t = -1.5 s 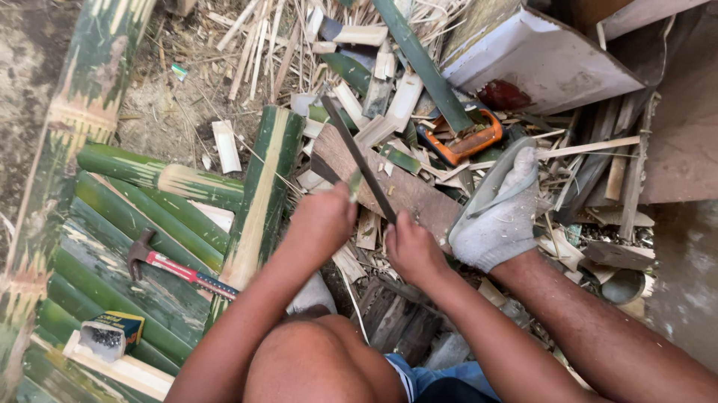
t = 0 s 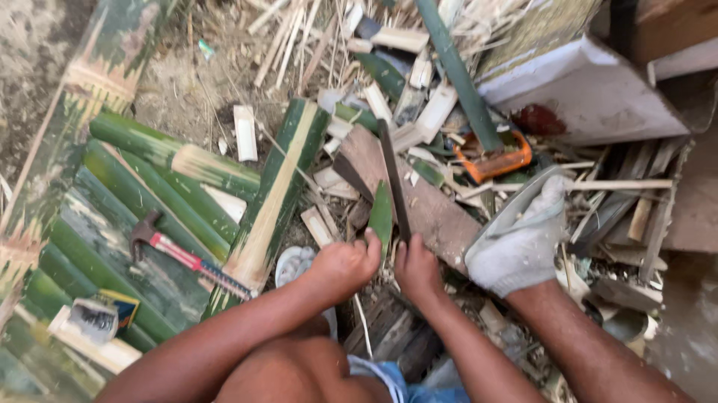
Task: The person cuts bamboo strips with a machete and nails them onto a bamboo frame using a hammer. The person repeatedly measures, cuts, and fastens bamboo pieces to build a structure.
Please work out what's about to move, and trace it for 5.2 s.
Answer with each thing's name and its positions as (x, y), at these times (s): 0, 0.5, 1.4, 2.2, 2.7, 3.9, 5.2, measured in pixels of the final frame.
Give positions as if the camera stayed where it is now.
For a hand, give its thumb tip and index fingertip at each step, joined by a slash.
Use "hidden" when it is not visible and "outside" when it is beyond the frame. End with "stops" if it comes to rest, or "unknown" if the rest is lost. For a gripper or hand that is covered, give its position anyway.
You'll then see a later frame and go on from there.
machete with blue handle: (396, 196) (398, 190) (421, 191) (395, 213) (337, 221) (261, 190) (267, 181)
short pointed green bamboo strip: (380, 219) (379, 226) (374, 229) (365, 235) (229, 228) (177, 230) (185, 226)
left hand: (363, 259)/(369, 234) (358, 262)/(365, 238) (354, 271)/(361, 246) (341, 275)/(353, 246) (266, 262)/(226, 235) (203, 268)/(178, 248) (217, 260)/(183, 247)
right hand: (403, 242)/(414, 242) (395, 239)/(406, 241) (403, 250)/(411, 250) (396, 251)/(402, 251) (357, 259)/(369, 258) (292, 196)/(299, 189) (296, 200)/(306, 197)

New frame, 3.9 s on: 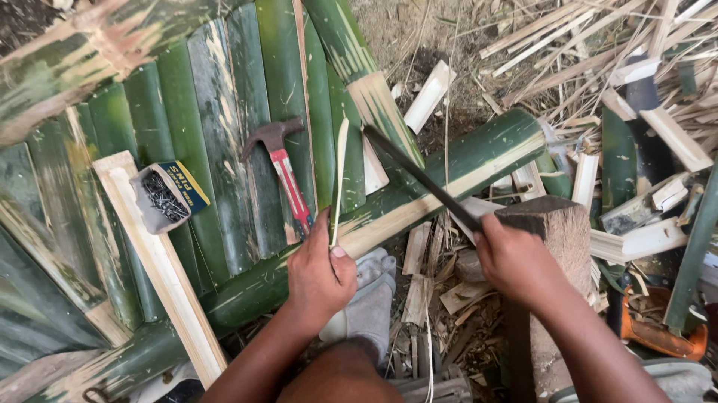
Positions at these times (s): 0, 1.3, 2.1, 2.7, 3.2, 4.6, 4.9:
machete with blue handle: (440, 195) (449, 187) (418, 194) (464, 194) (502, 169) (607, 192) (577, 343)
short pointed green bamboo strip: (339, 181) (343, 178) (345, 177) (370, 180) (371, 176) (377, 187) (416, 210)
left hand: (338, 248)/(327, 204) (352, 244)/(327, 201) (353, 241)/(329, 201) (386, 243)/(359, 204) (390, 240)/(361, 202) (352, 185)/(375, 156) (384, 212)/(393, 197)
right hand: (475, 238)/(487, 235) (470, 239)/(480, 243) (445, 254)/(452, 256) (477, 251)/(488, 250) (547, 210)/(555, 192) (654, 299)/(679, 290) outside/(547, 402)

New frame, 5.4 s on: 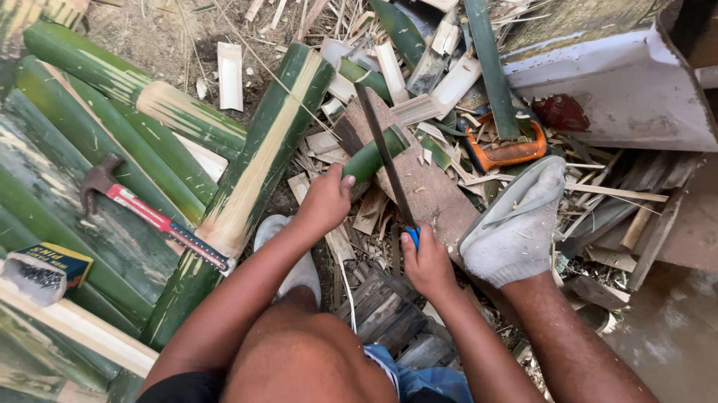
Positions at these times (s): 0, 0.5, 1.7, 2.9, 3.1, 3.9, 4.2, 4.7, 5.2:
machete with blue handle: (390, 170) (393, 171) (436, 122) (397, 162) (464, 121) (421, 157) (409, 168) (396, 157) (431, 142)
short pointed green bamboo strip: (370, 158) (378, 165) (383, 146) (387, 155) (387, 150) (381, 156) (390, 154) stops
left hand: (354, 181)/(343, 176) (369, 189)/(355, 186) (346, 142)/(352, 144) (349, 151)/(354, 146) (346, 151)/(355, 146) (363, 166)/(355, 158) (349, 155)/(354, 151) (351, 151)/(358, 145) (356, 159)/(353, 154)
right hand: (405, 236)/(415, 223) (401, 238)/(411, 225) (447, 219)/(452, 212) (414, 226)/(430, 225) (444, 227)/(450, 223) (427, 223)/(434, 229) (422, 233)/(437, 232) (414, 215)/(428, 215) (435, 225)/(444, 220)

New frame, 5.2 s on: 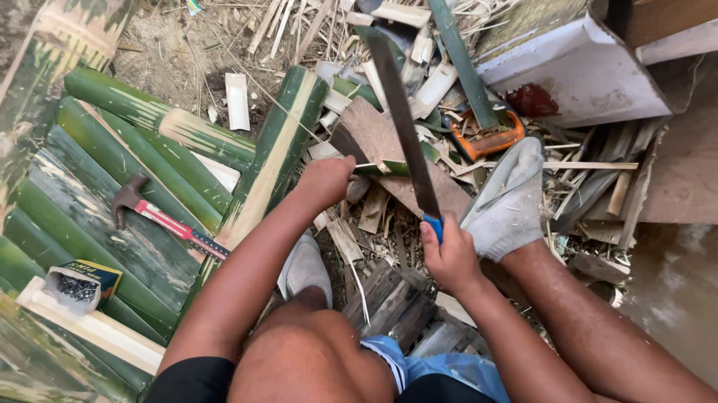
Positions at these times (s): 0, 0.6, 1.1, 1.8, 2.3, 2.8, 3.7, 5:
machete with blue handle: (411, 151) (430, 134) (433, 129) (400, 162) (379, 163) (338, 146) (371, 160) (398, 168)
short pointed green bamboo strip: (375, 168) (378, 164) (377, 163) (317, 177) (208, 185) (200, 177) (209, 181) (365, 183)
left hand: (348, 178)/(345, 174) (355, 178)/(346, 173) (356, 176)/(346, 173) (303, 180)/(301, 172) (194, 185)/(194, 163) (209, 195)/(174, 152) (207, 191)/(186, 155) (346, 185)/(352, 181)
right hand: (426, 228)/(435, 222) (423, 226)/(432, 217) (427, 224)/(435, 213) (422, 216)/(437, 210) (401, 206)/(420, 186) (261, 173)/(259, 155) (395, 210)/(406, 186) (425, 246)/(430, 231)

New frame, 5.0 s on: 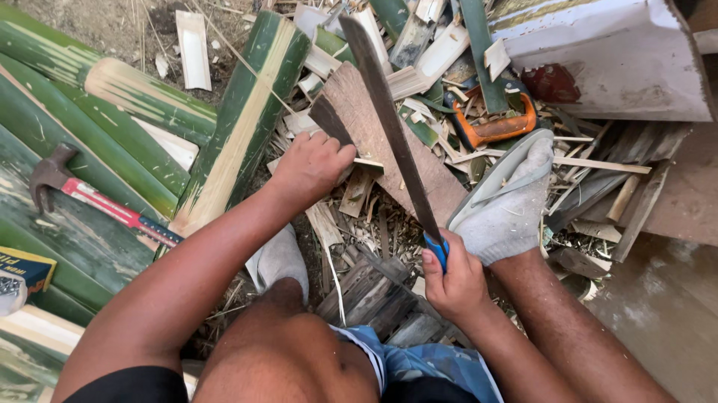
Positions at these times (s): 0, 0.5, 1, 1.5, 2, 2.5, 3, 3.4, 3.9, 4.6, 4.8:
machete with blue handle: (404, 157) (435, 146) (407, 163) (385, 165) (419, 147) (441, 141) (411, 154) (459, 138) (445, 142) (382, 165) (401, 158)
left hand: (336, 165)/(342, 160) (338, 168)/(346, 160) (337, 168)/(344, 161) (334, 173)/(339, 165) (327, 175)/(337, 167) stops
right hand: (426, 248)/(433, 229) (423, 250)/(432, 238) (422, 249)/(433, 241) (411, 235)/(422, 225) (419, 248)/(429, 230) (415, 241)/(424, 227) (412, 237)/(419, 226) (423, 240)/(426, 230) (417, 236)/(424, 222) (403, 225)/(413, 217) (407, 230)/(415, 223)

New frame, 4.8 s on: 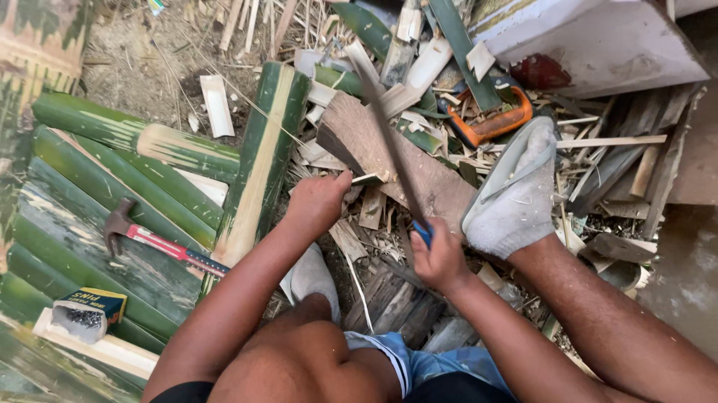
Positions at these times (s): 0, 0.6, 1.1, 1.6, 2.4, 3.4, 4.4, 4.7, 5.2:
machete with blue handle: (398, 168) (400, 172) (368, 153) stops
short pointed green bamboo strip: (357, 180) (248, 189) (189, 180) (190, 174) (186, 179) (198, 200) (254, 223) (193, 187) (197, 182)
left hand: (334, 194)/(340, 185) (230, 198)/(235, 187) (188, 191)/(163, 158) (202, 197)/(158, 159) (208, 198)/(163, 163) (184, 205)/(188, 192) (247, 226)/(266, 216) (204, 181)/(208, 198) (210, 198)/(183, 157)
right hand: (413, 235)/(422, 228) (410, 225)/(427, 211) (264, 199)/(266, 180) (271, 218)/(270, 201) (253, 238)/(251, 223) (240, 216)/(231, 196) (291, 180)/(296, 181) (280, 207)/(286, 201) (285, 212)/(288, 206)

